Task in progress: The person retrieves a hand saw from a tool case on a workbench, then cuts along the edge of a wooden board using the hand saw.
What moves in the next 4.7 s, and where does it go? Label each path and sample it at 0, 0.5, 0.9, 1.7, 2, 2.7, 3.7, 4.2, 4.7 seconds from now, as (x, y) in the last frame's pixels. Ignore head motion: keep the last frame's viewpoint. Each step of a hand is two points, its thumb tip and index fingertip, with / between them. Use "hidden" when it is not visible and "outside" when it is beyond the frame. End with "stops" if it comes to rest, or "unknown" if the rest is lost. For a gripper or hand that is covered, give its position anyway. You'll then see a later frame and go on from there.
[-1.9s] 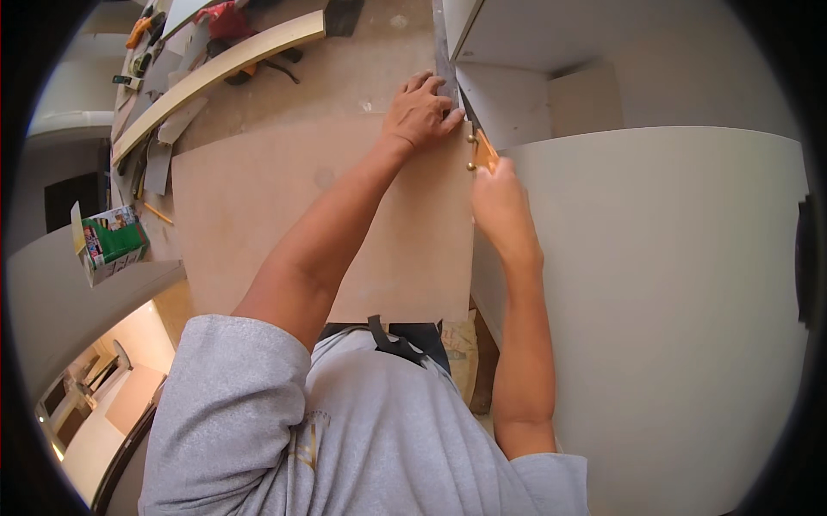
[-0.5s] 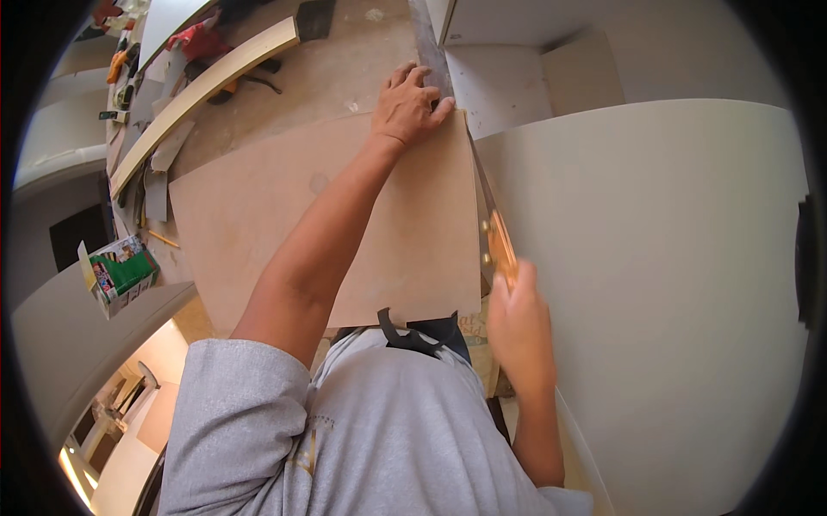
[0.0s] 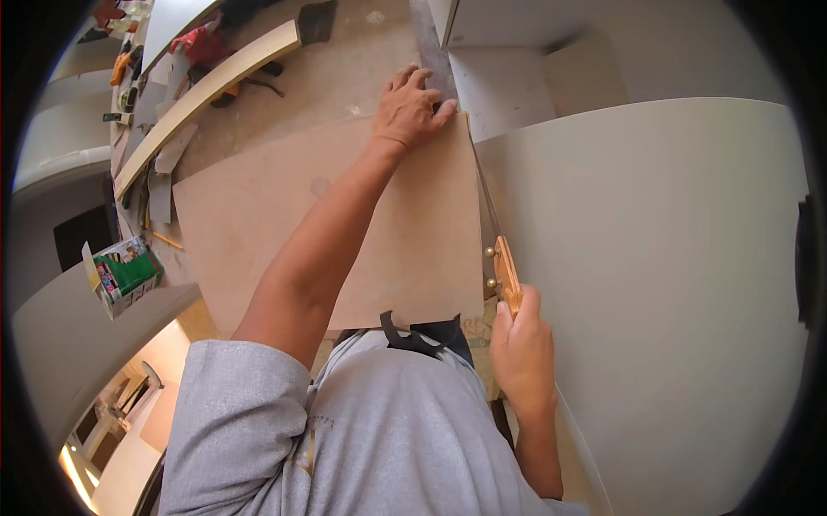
hand saw with orange wooden handle: (498, 235) (494, 209) (471, 123) (500, 239) (471, 121) (481, 162) (470, 124) (470, 122) (479, 156)
right hand: (500, 289)/(512, 284) (497, 267)/(508, 258) (483, 169)/(495, 169) (499, 289)/(510, 282) (479, 161)/(490, 162) (488, 219)/(500, 218) (478, 166)/(490, 167) (480, 169)/(494, 170) (486, 218)/(496, 214)

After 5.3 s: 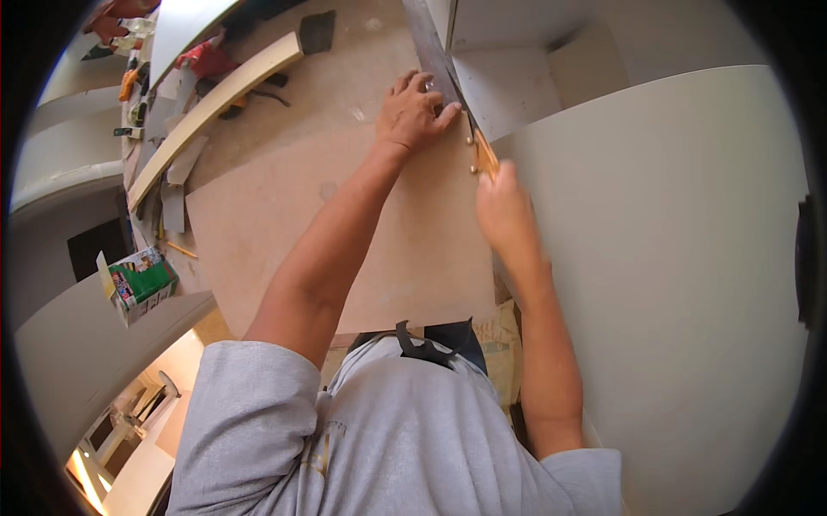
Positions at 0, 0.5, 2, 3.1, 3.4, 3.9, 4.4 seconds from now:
hand saw with orange wooden handle: (476, 129) (491, 196) (473, 124) (472, 124) (508, 243) (499, 213) (484, 163)
right hand: (487, 191)/(500, 189) (497, 248)/(511, 246) (489, 159)/(500, 159) (482, 165)/(495, 167) (513, 294)/(526, 290) (505, 272)/(517, 265) (497, 223)/(509, 221)

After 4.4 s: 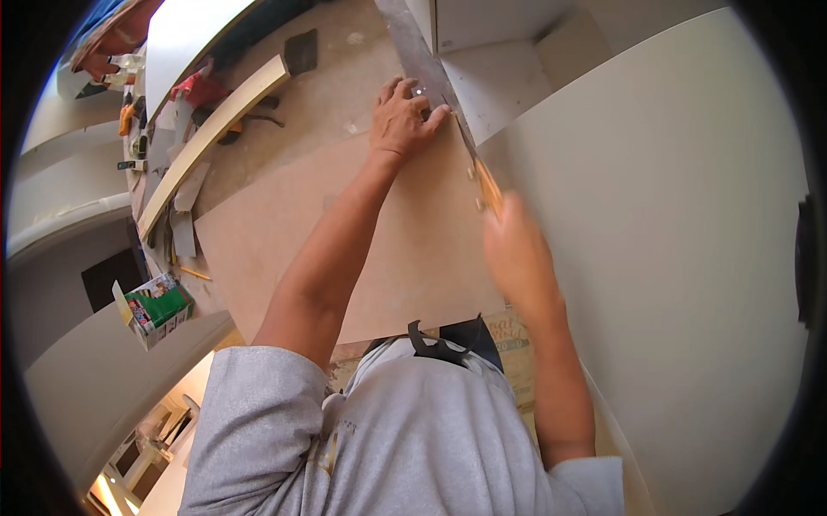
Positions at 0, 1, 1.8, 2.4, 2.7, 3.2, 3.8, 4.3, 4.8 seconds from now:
hand saw with orange wooden handle: (476, 160) (461, 124) (499, 223) (499, 221) (463, 128) (476, 165) (470, 144) (496, 220) (506, 250)
right hand: (494, 217)/(506, 214) (474, 164)/(485, 160) (512, 278)/(525, 272) (509, 278)/(522, 270) (480, 179)/(493, 176) (492, 225)/(506, 224) (488, 209)/(499, 209) (504, 266)/(517, 263) (511, 296)/(526, 292)

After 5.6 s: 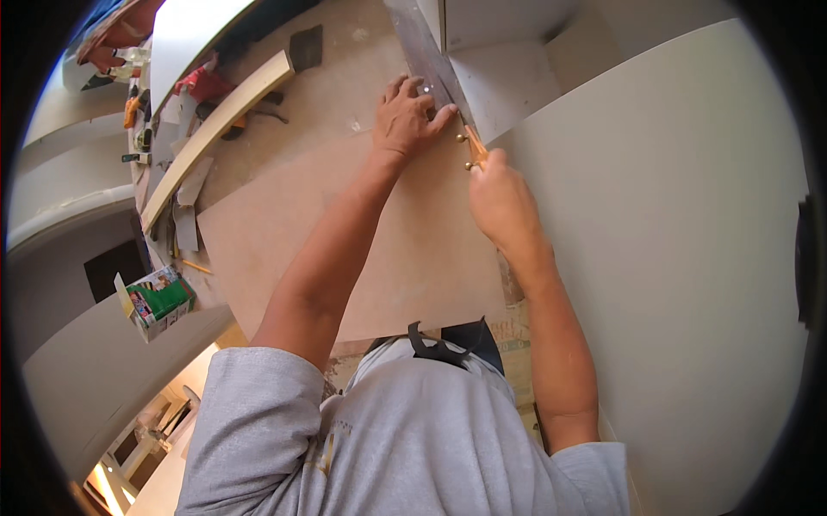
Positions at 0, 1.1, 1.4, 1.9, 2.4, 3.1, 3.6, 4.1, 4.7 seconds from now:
hand saw with orange wooden handle: (468, 126) (470, 135) (504, 221) (488, 178) (471, 136) (501, 223) (483, 165) (471, 139) (476, 150)
right hand: (484, 177)/(495, 176) (486, 188)/(499, 192) (514, 275)/(527, 276) (501, 234)/(514, 233) (488, 191)/(500, 193) (510, 277)/(523, 272) (497, 224)/(508, 224) (484, 193)/(497, 195) (489, 205)/(500, 204)

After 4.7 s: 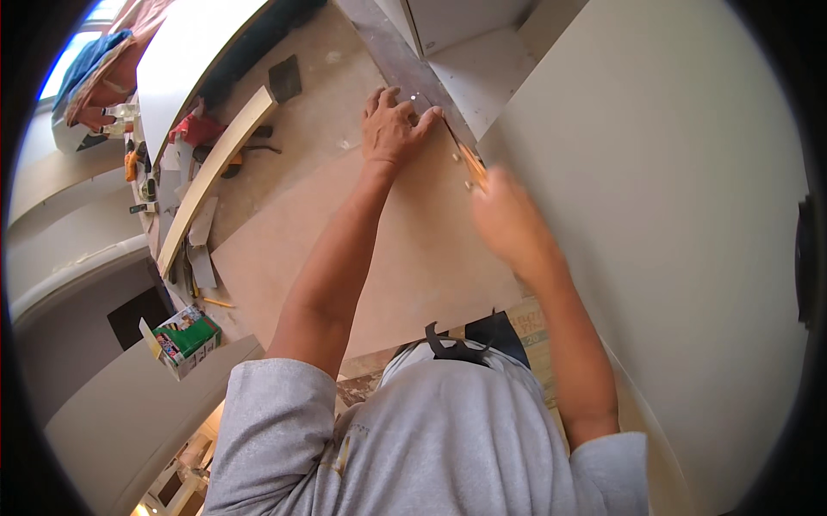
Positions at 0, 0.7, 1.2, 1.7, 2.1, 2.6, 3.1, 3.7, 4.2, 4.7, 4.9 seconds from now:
hand saw with orange wooden handle: (461, 146) (504, 221) (477, 176) (459, 141) (460, 143) (495, 207) (464, 151) (471, 163) (457, 139) (454, 136) (490, 191)
left hand: (438, 109)/(413, 117) (443, 113)/(413, 116) (443, 110)/(412, 116) (440, 109)/(413, 117) (439, 111)/(413, 120) (435, 118)/(444, 98) (432, 125)/(448, 110) stops
right hand: (484, 196)/(496, 193) (521, 272)/(535, 261) (502, 227)/(513, 224) (485, 195)/(497, 190) (484, 189)/(499, 186) (512, 256)/(524, 243) (489, 205)/(503, 203) (497, 213)/(509, 211) (479, 186)/(493, 179) (469, 173)/(484, 167) (511, 244)/(524, 240)

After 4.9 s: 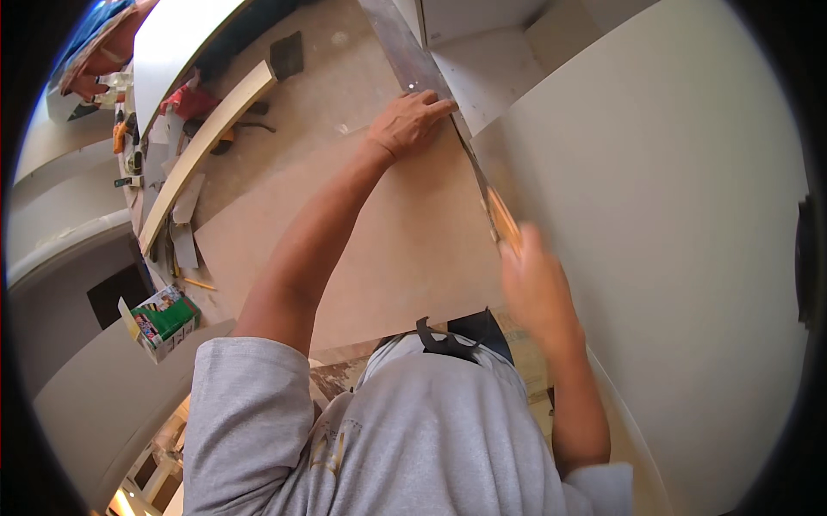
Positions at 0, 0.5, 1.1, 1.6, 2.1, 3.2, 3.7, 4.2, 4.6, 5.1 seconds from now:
hand saw with orange wooden handle: (490, 190) (466, 142) (471, 155) (461, 134) (462, 134) (462, 134) (483, 185) (508, 235) (480, 172) (463, 138)
right hand: (507, 245)/(519, 241) (486, 193)/(499, 187) (491, 212)/(505, 208) (479, 182)/(492, 180) (478, 181)/(491, 181) (483, 191)/(494, 187) (500, 237)/(514, 231) (514, 275)/(529, 275) (499, 225)/(513, 221) (480, 190)/(494, 189)

